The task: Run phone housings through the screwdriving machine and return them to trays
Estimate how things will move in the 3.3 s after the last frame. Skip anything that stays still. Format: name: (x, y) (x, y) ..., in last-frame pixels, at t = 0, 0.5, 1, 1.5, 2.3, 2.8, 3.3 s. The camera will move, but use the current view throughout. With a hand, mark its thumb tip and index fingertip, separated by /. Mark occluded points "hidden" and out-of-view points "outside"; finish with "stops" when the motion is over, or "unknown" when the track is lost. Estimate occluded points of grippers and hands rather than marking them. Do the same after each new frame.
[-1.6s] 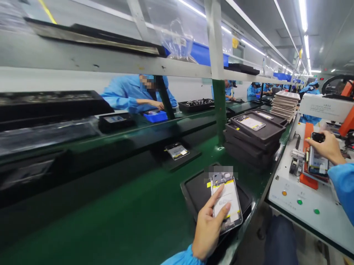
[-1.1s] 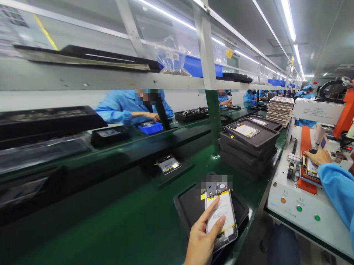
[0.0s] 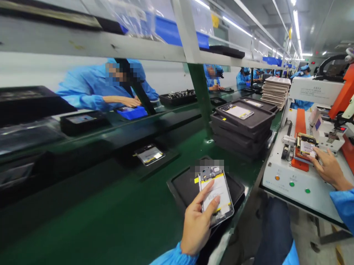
phone housing with yellow tab: (216, 194) (217, 195) (217, 195) (223, 194) (213, 194) (219, 192) (220, 178)
shallow black tray: (204, 193) (204, 193) (204, 193) (204, 193) (204, 193) (204, 193) (206, 202)
left hand: (221, 196)/(212, 182) (221, 195)/(210, 180) (219, 195)/(207, 179) (204, 197)/(197, 184) (186, 203)/(209, 184) (173, 202)/(215, 181) (181, 192)/(167, 217)
right hand: (310, 162)/(310, 158) (309, 193)/(313, 202) (306, 195)/(309, 201) (235, 209)/(231, 217) (216, 234)/(206, 225) (203, 224)/(214, 192) (219, 188)/(222, 177)

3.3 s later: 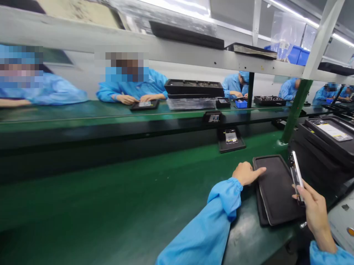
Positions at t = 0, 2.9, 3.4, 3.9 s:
phone housing with yellow tab: (231, 136) (231, 136) (212, 143) (230, 165)
shallow black tray: (231, 139) (231, 139) (212, 147) (228, 174)
left hand: (265, 168)/(253, 179) (188, 162)/(185, 163) (202, 150)/(203, 151) (217, 205)/(213, 183)

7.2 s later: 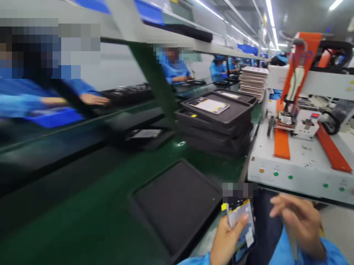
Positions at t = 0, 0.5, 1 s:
phone housing with yellow tab: (241, 225) (243, 217) (240, 219)
left hand: (251, 218)/(252, 217) (252, 211)/(252, 210) (247, 211)/(250, 212)
right hand: (282, 212)/(277, 201) (324, 186)/(325, 194) (275, 208)/(272, 217)

